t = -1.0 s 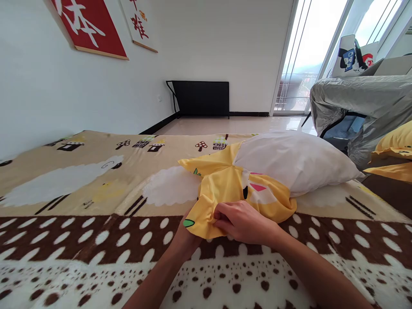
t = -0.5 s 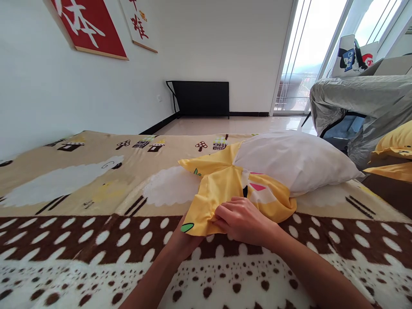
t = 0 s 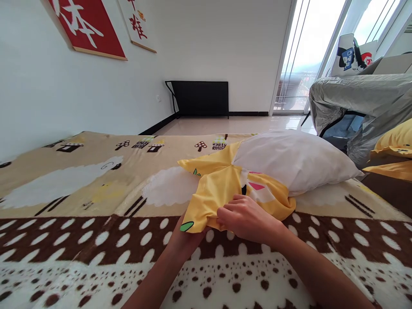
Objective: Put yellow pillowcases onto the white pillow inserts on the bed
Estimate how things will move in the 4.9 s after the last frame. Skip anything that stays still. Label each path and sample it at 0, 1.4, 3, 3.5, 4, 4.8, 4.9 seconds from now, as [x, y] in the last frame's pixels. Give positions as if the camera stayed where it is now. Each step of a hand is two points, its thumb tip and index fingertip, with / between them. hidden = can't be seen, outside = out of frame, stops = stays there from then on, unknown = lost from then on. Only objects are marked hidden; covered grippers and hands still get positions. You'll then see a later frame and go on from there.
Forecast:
left hand: [206, 209]/[209, 199] [211, 221]/[208, 210] [195, 205]/[196, 203] [194, 207]/[198, 208] [204, 215]/[203, 207] [218, 223]/[212, 204] [218, 223]/[209, 202]
right hand: [221, 218]/[227, 224] [218, 213]/[223, 214] [224, 220]/[229, 225] [228, 239]/[237, 242] [212, 221]/[215, 223] [212, 216]/[218, 218] [213, 214]/[218, 218]

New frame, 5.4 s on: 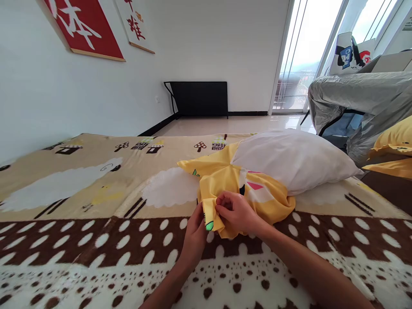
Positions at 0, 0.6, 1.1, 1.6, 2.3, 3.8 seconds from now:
yellow pillowcase: [230, 185] [231, 187] [231, 187] [231, 187] [223, 192] [239, 175]
white pillow insert: [294, 160] [294, 160] [294, 160] [294, 160] [294, 160] [330, 159]
left hand: [212, 212]/[213, 198] [213, 218]/[210, 205] [217, 211]/[214, 207] [217, 209]/[216, 209] [197, 213]/[187, 203] [168, 143]/[163, 146]
right hand: [216, 208]/[218, 209] [217, 208]/[222, 213] [217, 211]/[221, 215] [217, 209]/[219, 214] [258, 167]/[256, 165] [266, 162]/[260, 162]

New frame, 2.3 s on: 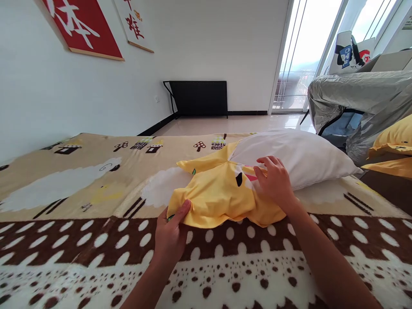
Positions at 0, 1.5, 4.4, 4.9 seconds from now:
yellow pillowcase: [222, 192] [238, 175] [217, 164] [194, 211]
white pillow insert: [296, 158] [330, 160] [383, 149] [300, 186]
left hand: [195, 213]/[186, 203] [166, 142]/[161, 146] [98, 171]/[95, 162] [117, 217]/[123, 211]
right hand: [257, 167]/[255, 165] [265, 162]/[259, 161] [285, 145]/[291, 152] [251, 217]/[255, 209]

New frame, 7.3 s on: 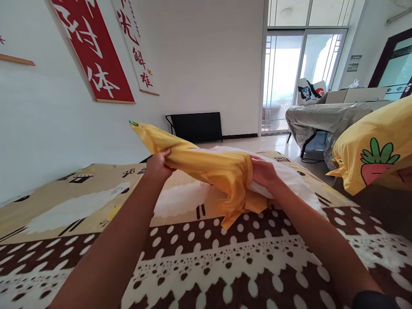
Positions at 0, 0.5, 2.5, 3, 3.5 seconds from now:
yellow pillowcase: [212, 170] [201, 181] [157, 256] [150, 271] [154, 213]
white pillow insert: [274, 176] [272, 176] [253, 216] [249, 223] [246, 176]
left hand: [172, 150]/[168, 147] [146, 158]/[142, 155] [144, 259]/[138, 266] [146, 277]/[145, 301] [182, 222]/[185, 238]
right hand: [239, 171]/[231, 171] [236, 173]/[242, 179] [202, 243]/[211, 244] [217, 166]/[220, 165] [236, 119]/[242, 129]

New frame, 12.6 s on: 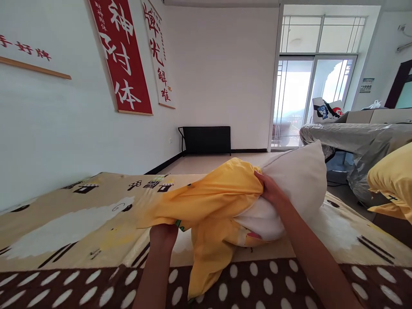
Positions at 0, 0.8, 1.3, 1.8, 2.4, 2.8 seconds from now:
yellow pillowcase: [207, 204] [210, 203] [216, 220] [257, 207] [262, 202] [262, 202]
white pillow insert: [286, 191] [296, 191] [308, 199] [342, 213] stops
right hand: [252, 172]/[250, 174] [272, 162]/[269, 164] [260, 200]/[259, 201] [233, 218]/[226, 219] [234, 223]/[241, 218] [233, 218]/[241, 227]

